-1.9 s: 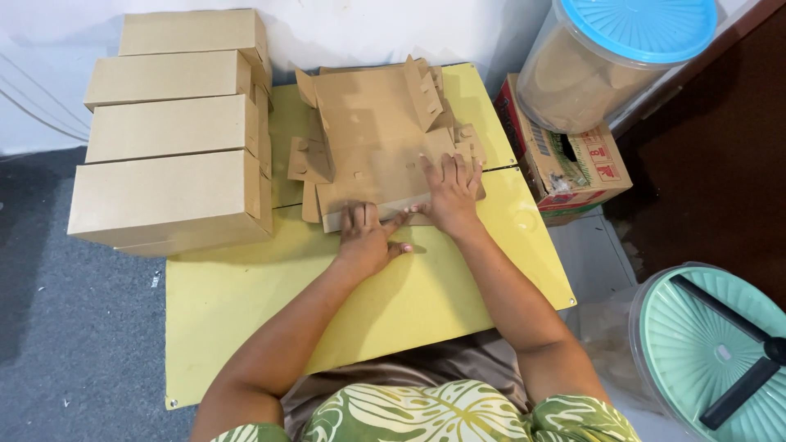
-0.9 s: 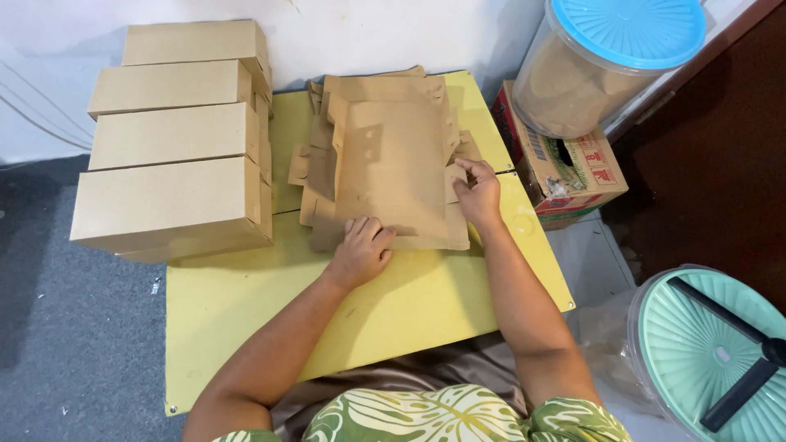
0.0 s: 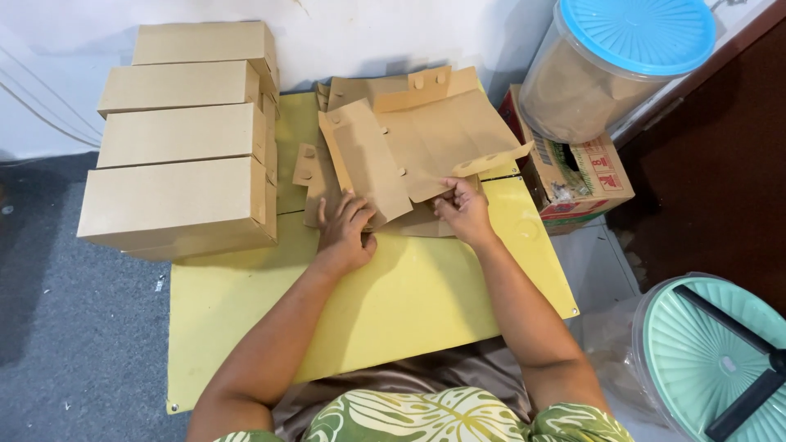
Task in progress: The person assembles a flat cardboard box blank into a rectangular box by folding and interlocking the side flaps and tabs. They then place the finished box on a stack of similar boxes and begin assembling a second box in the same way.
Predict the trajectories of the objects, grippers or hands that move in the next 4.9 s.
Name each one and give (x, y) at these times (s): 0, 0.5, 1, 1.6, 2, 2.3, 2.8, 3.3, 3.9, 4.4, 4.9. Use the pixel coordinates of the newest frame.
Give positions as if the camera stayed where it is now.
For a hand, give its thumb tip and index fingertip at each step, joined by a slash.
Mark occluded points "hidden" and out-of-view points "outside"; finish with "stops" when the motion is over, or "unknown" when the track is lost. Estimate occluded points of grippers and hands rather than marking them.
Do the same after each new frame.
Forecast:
brown cardboard box blank: (415, 142) (414, 143) (411, 142) (411, 141) (410, 142) (393, 145) (400, 142) (384, 152) (383, 152) (387, 152) (380, 151)
left hand: (371, 239)/(372, 215) (372, 221)/(367, 219) (375, 207)/(355, 192) (387, 234)/(386, 209) (387, 230)/(384, 212) (365, 222)/(357, 218) (361, 219)/(360, 195) (402, 240)/(407, 205) (427, 248)/(423, 210) (427, 249)/(417, 201) (417, 235)/(388, 181)
right hand: (438, 202)/(441, 180) (424, 213)/(424, 188) (426, 222)/(404, 199) (403, 228)/(395, 210) (405, 235)/(421, 201) (439, 206)/(429, 190) (477, 176)/(480, 173) (437, 202)/(440, 195) (441, 217)/(446, 185) (461, 180)/(475, 166) (461, 176)/(476, 156)

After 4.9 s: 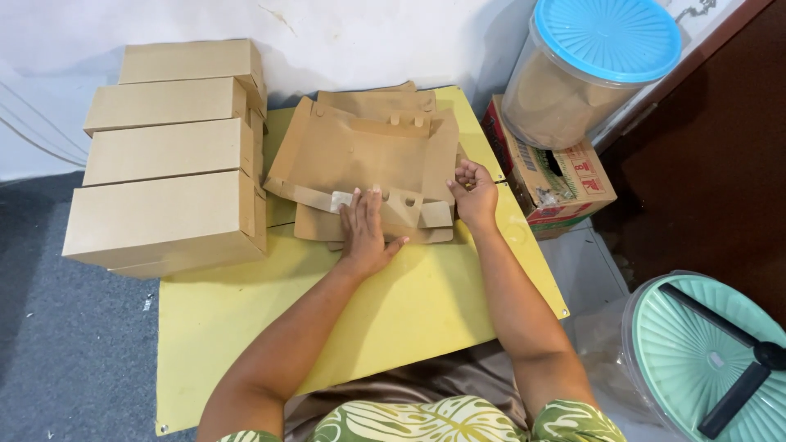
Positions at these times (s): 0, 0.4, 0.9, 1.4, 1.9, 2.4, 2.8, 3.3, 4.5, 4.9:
brown cardboard box blank: (368, 161) (378, 169) (382, 158) (375, 148) (375, 141) stops
left hand: (407, 242)/(377, 190) (395, 227)/(377, 190) (379, 212)/(376, 201) (391, 199)/(392, 197) (411, 200)/(411, 197) (422, 188)/(424, 184) (420, 184)/(424, 178) (419, 186)/(427, 179) (427, 201)/(430, 191) (414, 197)/(422, 189)
right hand: (449, 183)/(462, 163) (455, 201)/(464, 174) (453, 192)/(469, 169) (423, 210)/(426, 197) (433, 211)/(429, 200) (434, 199)/(434, 194) (430, 194)/(430, 196) (431, 196)/(430, 195) (439, 190)/(437, 193) (437, 193)/(435, 192)

